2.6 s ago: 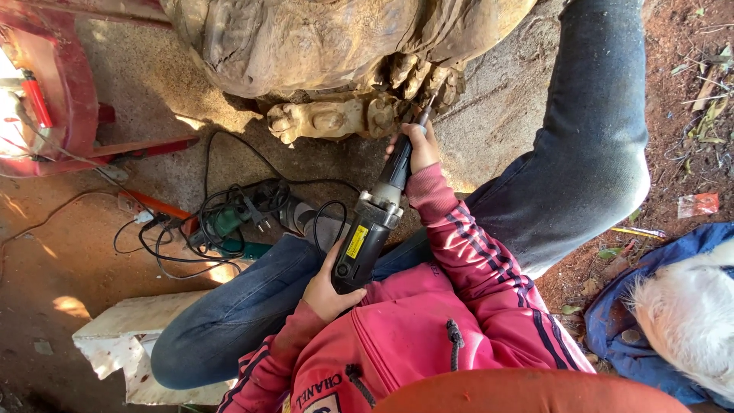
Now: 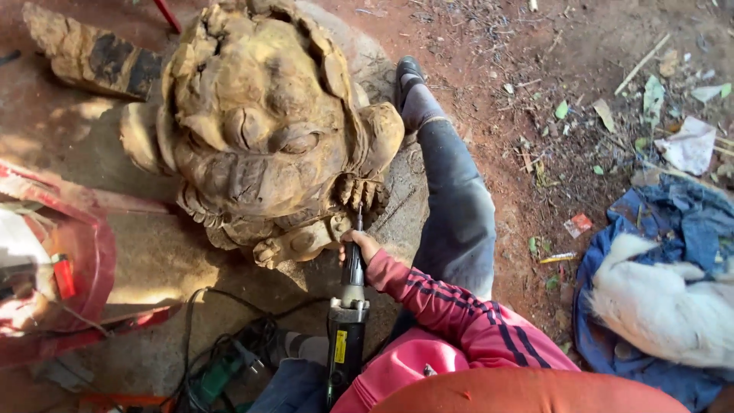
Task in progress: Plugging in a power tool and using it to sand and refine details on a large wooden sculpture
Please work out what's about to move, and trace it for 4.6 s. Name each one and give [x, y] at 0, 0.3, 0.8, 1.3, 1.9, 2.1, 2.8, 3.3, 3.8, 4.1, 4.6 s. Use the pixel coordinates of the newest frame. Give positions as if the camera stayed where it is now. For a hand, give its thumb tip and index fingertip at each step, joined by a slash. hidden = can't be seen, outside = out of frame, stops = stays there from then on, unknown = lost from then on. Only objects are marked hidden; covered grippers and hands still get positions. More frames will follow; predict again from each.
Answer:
black die grinder with yellow label: [349, 313] [348, 306] [347, 297] [348, 302] [349, 300] [349, 301] [348, 309] stops
left hand: [351, 391]/[301, 365] [348, 344]/[309, 309] [364, 356]/[328, 313] [370, 362]/[335, 325] [371, 361]/[336, 321] [372, 359]/[337, 320] [368, 368]/[334, 327] [371, 359]/[337, 319] [370, 360]/[337, 321] [370, 363]/[336, 324] [369, 367]/[334, 329]
right hand: [351, 238]/[348, 240] [352, 238]/[347, 241] [343, 228]/[342, 235] [336, 236]/[338, 239] stops

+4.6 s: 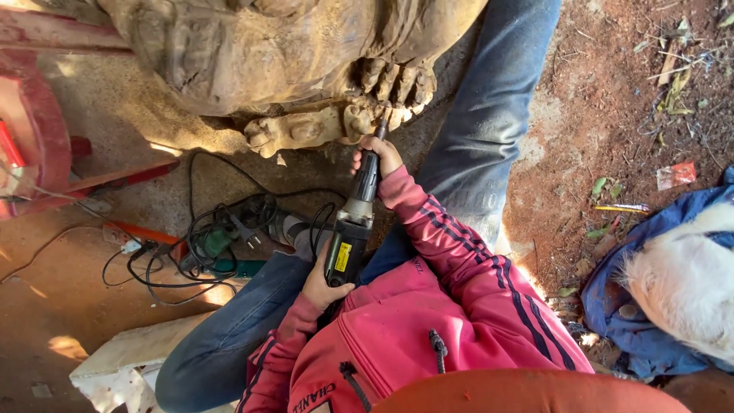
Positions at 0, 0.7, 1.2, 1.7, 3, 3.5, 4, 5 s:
black die grinder with yellow label: [354, 224] [352, 223] [348, 221] [349, 219] [352, 221] [351, 222] [346, 225] [367, 216]
left hand: [359, 284]/[332, 233] [358, 284]/[332, 232] [354, 283]/[327, 234] [357, 281]/[330, 230] [356, 282]/[332, 230] [356, 284]/[330, 233] [354, 286]/[327, 236] [367, 276]/[344, 223]
right hand: [364, 141]/[365, 144] [365, 140]/[365, 143] [353, 139]/[354, 142] [355, 137]/[356, 141] [364, 140]/[364, 143] [362, 140]/[363, 144] [356, 143]/[357, 146] [388, 137]/[386, 139]

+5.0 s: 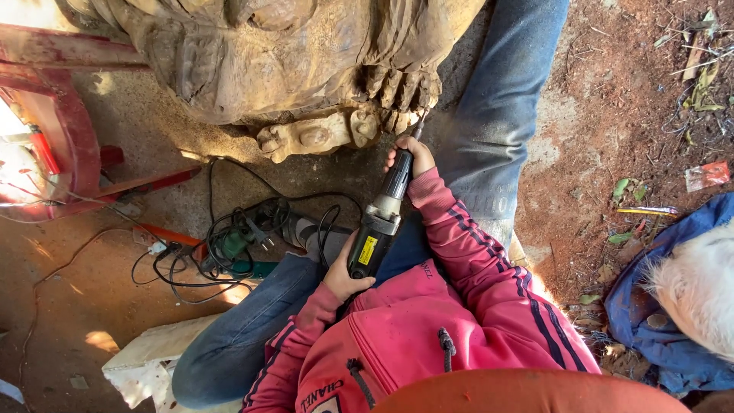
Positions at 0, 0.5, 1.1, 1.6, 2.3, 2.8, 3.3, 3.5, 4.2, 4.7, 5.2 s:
right hand: [400, 141]/[399, 143] [396, 143]/[395, 147] [392, 144]/[392, 148] [391, 143]/[391, 147] [387, 143]/[387, 147] [383, 141]/[385, 144] [386, 144]/[386, 147] [387, 144]/[387, 147] [397, 142]/[396, 145] [404, 129]/[402, 132] [402, 132]/[400, 135]

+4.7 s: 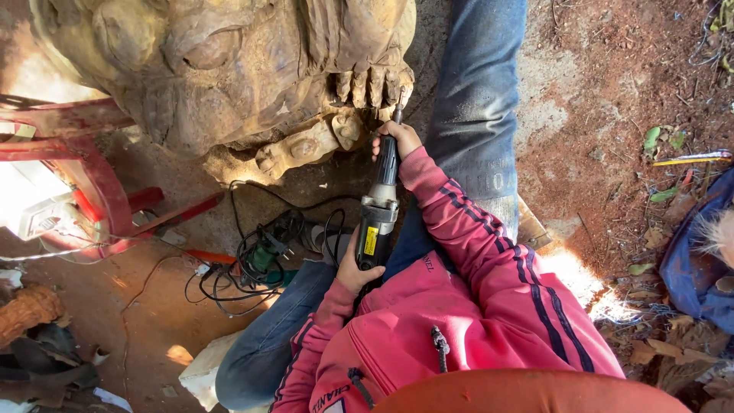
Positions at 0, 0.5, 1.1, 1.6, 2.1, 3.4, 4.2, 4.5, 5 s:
black die grinder with yellow label: [378, 209] [377, 213] [373, 220] stops
left hand: [389, 270]/[361, 222] [384, 273]/[357, 225] [380, 281]/[352, 233] [383, 279]/[347, 225] stops
right hand: [381, 129]/[381, 132] [379, 133]/[379, 135] [375, 141]/[374, 144] [372, 130]/[369, 122] [379, 121]/[373, 107] [367, 129]/[367, 109] [364, 126]/[365, 118] [365, 130]/[366, 110] [371, 128]/[372, 108]

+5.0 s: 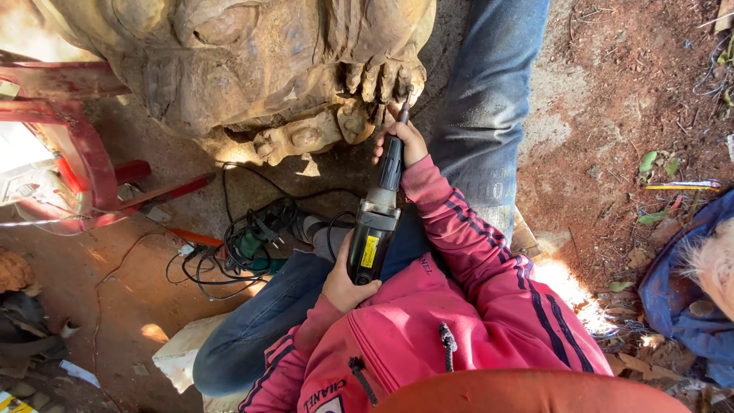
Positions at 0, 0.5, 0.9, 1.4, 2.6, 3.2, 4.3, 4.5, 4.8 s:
black die grinder with yellow label: [378, 216] [385, 209] [382, 211] [373, 215] [387, 178] [388, 217] [387, 210] [384, 212] [380, 215]
left hand: [389, 278]/[354, 221] [398, 273]/[360, 216] [396, 275]/[358, 219] [386, 280]/[349, 225] [375, 252]/[370, 186] [396, 310]/[364, 230] [409, 299]/[367, 222] [407, 302]/[366, 225] [398, 305]/[359, 229]
right hand: [389, 126]/[390, 105] [391, 117]/[388, 108] [388, 121]/[386, 112] [378, 125]/[378, 116] [417, 71]/[402, 68] [400, 109]/[390, 99] [392, 107]/[380, 92] [389, 110]/[377, 94] [387, 111]/[375, 94]

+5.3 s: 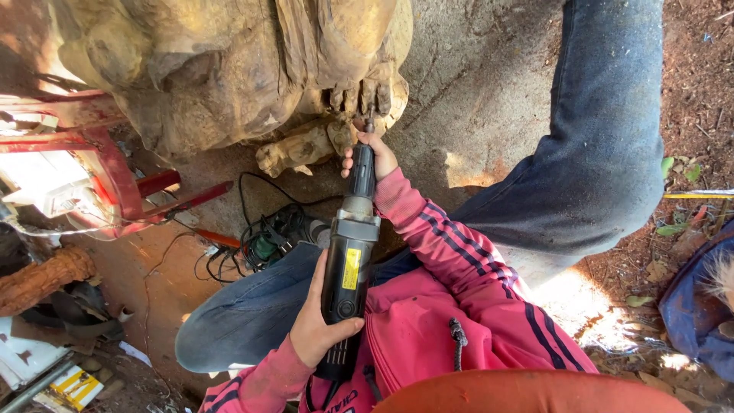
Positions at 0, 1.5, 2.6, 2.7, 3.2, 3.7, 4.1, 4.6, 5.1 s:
black die grinder with yellow label: [353, 235] [357, 238] [361, 224] [364, 223] [361, 226] [356, 225] stops
left hand: [360, 325]/[329, 252] [360, 328]/[334, 250] [368, 310]/[334, 239] [368, 310]/[336, 239] [366, 311]/[333, 242] [362, 311]/[329, 242] stops
right hand: [363, 134]/[357, 135] [369, 135]/[361, 121] [370, 117]/[363, 114] [374, 118]/[365, 114] [373, 121]/[363, 115] [365, 121]/[359, 116] [362, 121]/[358, 118] [358, 123]/[353, 121] [356, 120]/[349, 119]

